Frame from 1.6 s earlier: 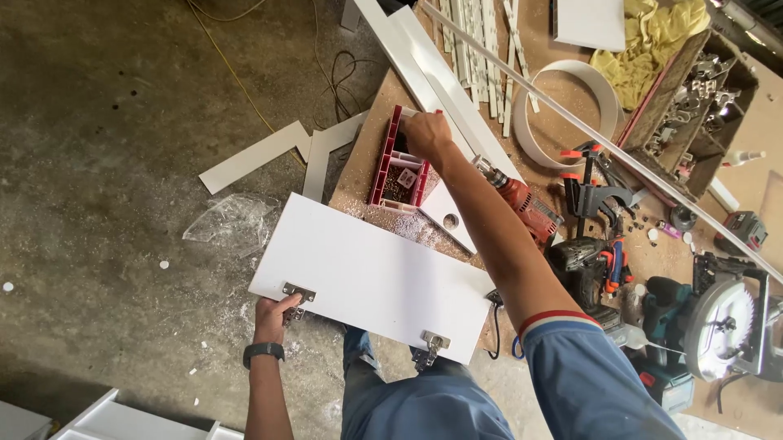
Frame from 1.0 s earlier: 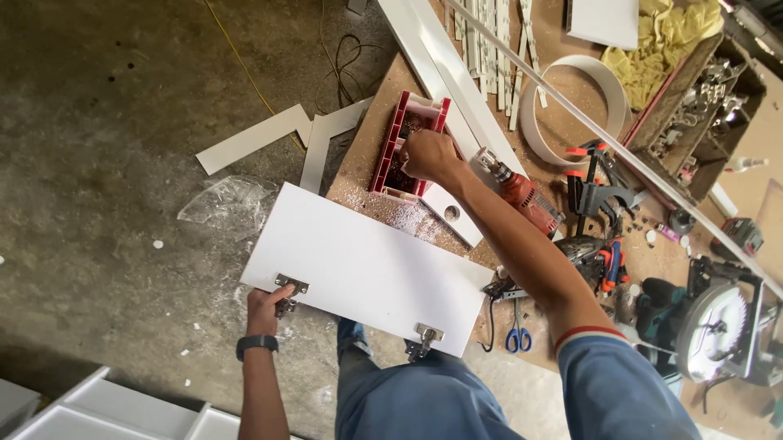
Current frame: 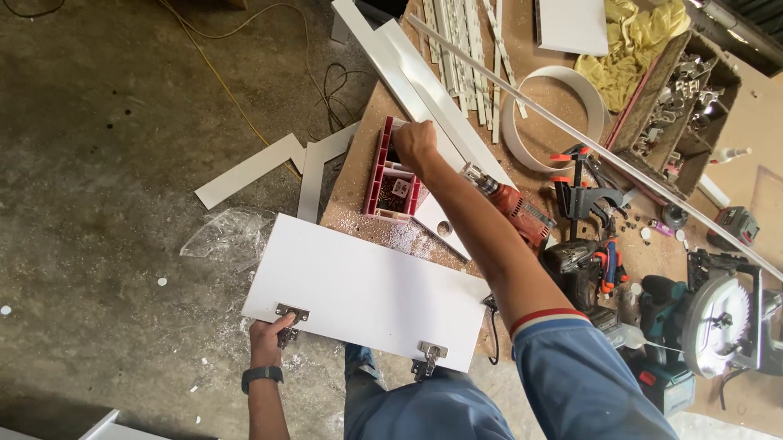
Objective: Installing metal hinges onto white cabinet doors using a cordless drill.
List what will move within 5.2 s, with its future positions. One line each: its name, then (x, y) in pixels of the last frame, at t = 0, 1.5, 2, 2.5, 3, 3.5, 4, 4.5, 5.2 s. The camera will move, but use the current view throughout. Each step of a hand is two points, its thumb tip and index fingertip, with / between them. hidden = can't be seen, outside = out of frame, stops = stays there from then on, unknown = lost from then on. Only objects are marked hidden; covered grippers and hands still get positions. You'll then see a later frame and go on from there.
white cabinet door with two metal hinges: (367, 291) (334, 273) (329, 274) (324, 275) (357, 265) (377, 254) (370, 244) stops
black cordless drill: (575, 271) (575, 271) (575, 271) (575, 271) (574, 253) (649, 289) (427, 383) (352, 336) (344, 323)
left hand: (292, 315)/(287, 306) (268, 288)/(266, 281) unknown
right hand: (414, 138)/(417, 147) (628, 256)/(620, 255) (604, 219)/(602, 225) (598, 222)/(597, 231) (550, 268)/(599, 229) (616, 294)/(668, 272) (411, 390)/(408, 346) (333, 334)/(335, 312) (332, 326)/(329, 301)

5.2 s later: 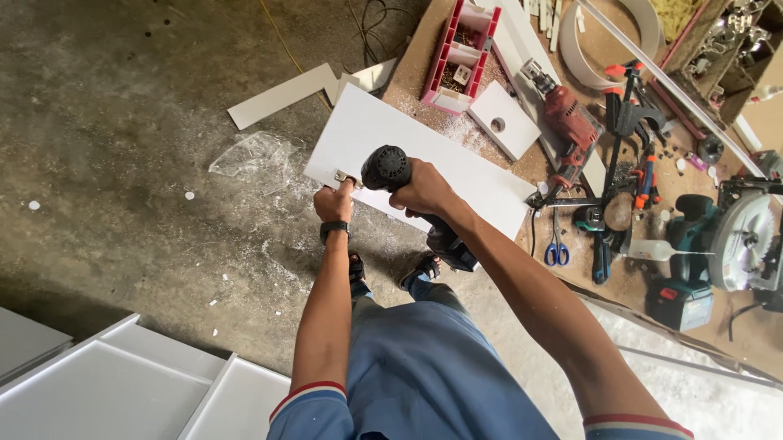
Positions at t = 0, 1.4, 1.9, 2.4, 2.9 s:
white cabinet door with two metal hinges: (418, 166) (421, 165) (424, 166) (423, 178) (409, 184)
black cordless drill: (410, 196) (404, 198) (403, 195) (419, 194) (639, 214)
right hand: (396, 201)/(393, 184) (394, 207)/(376, 168) (397, 206)/(381, 165) (420, 212)/(400, 165) (631, 209)/(703, 176)

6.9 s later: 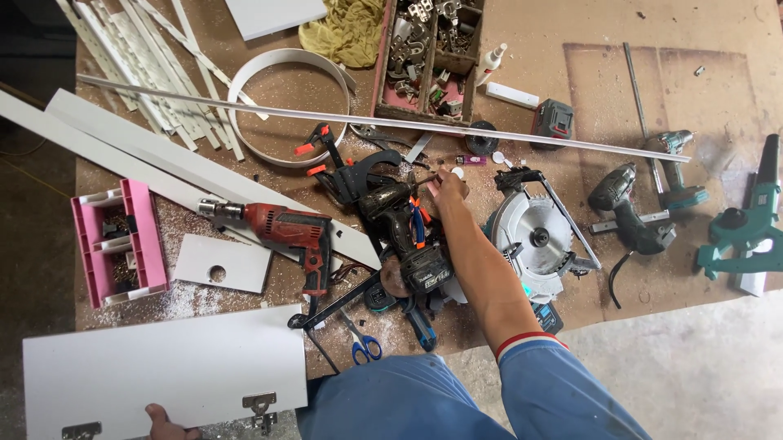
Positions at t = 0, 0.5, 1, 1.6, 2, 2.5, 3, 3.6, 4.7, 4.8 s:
white cabinet door with two metal hinges: hidden (196, 352) (214, 337) (197, 338) (180, 341) (177, 341) (180, 335) (180, 328) (173, 329) (173, 329)
black cordless drill: (401, 227) (404, 202) (433, 181) outside outside outside outside outside outside outside
right hand: (442, 169)/(443, 171) (393, 221)/(422, 172) (420, 205)/(442, 154) outside outside outside outside outside outside/(5, 425) outside/(9, 421)

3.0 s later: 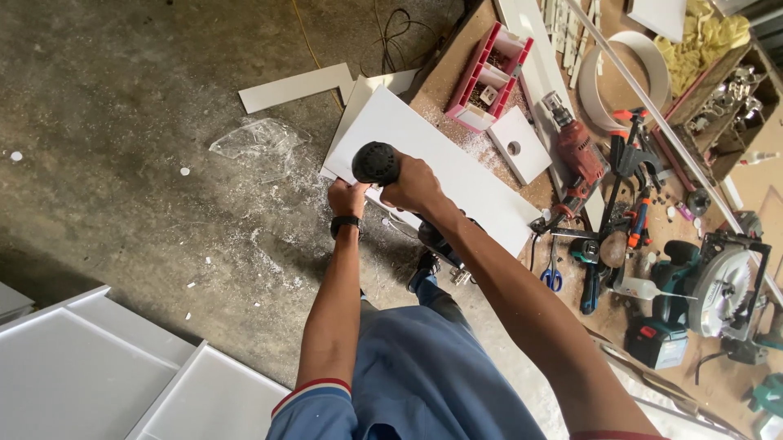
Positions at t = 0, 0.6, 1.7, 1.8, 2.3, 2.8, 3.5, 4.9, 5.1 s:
white cabinet door with two metal hinges: (432, 183) (431, 179) (433, 176) (433, 176) (435, 177) (434, 177) (435, 194) outside outside
black cordless drill: (401, 189) (399, 182) (401, 182) (400, 184) (402, 182) (405, 185) (454, 187) (516, 170) (542, 262)
left hand: (369, 176)/(359, 186) (369, 179)/(359, 174) (371, 179)/(361, 170) (371, 179)/(361, 169) (370, 180)/(362, 172) (359, 188)/(359, 181) (361, 182)/(363, 181) outside outside
right hand: (391, 195)/(382, 158) (391, 190)/(375, 150) (395, 194)/(379, 147) (396, 195)/(381, 147) (395, 196)/(379, 151) (399, 197)/(379, 151) (443, 203)/(424, 142) (495, 168)/(534, 112) (509, 279)/(489, 220)

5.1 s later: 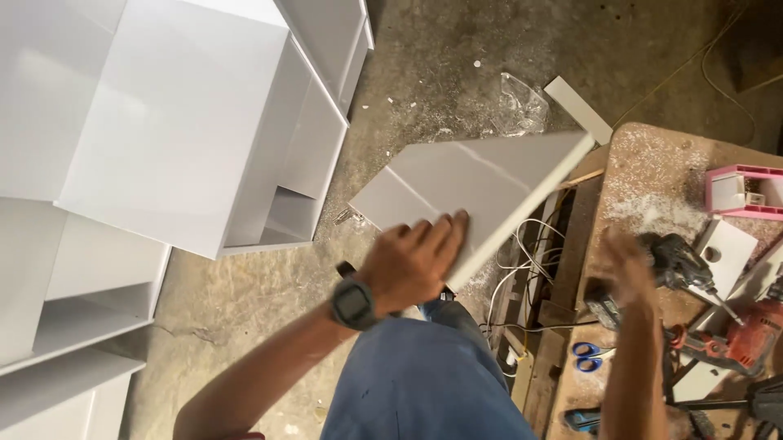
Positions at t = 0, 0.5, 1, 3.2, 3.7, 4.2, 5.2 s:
white cabinet door with two metal hinges: (467, 196) (416, 232) (362, 249) (239, 133) (244, 117) (251, 116) (311, 140)
left hand: (459, 244)/(460, 215) (404, 307)/(427, 277) (358, 193)/(332, 157) unknown
right hand: (609, 227)/(614, 229) (468, 288)/(466, 271) (426, 347)/(425, 317) (249, 138)/(236, 110) (235, 106)/(226, 103) (242, 90)/(226, 92) (314, 144)/(308, 135)

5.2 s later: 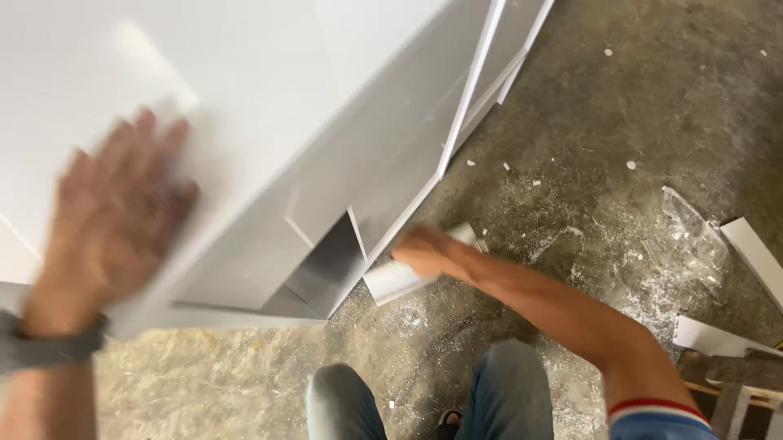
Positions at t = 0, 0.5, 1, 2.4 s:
white cabinet door with two metal hinges: (416, 266) (604, 321) (436, 312) (259, 278)
left hand: (197, 179)/(176, 120) (301, 293)/(283, 256) (207, 343)/(233, 323) (109, 290)/(118, 269)
right hand: (418, 273)/(414, 259) (616, 314)/(620, 283) (670, 352)/(659, 299) (366, 272)/(402, 260)

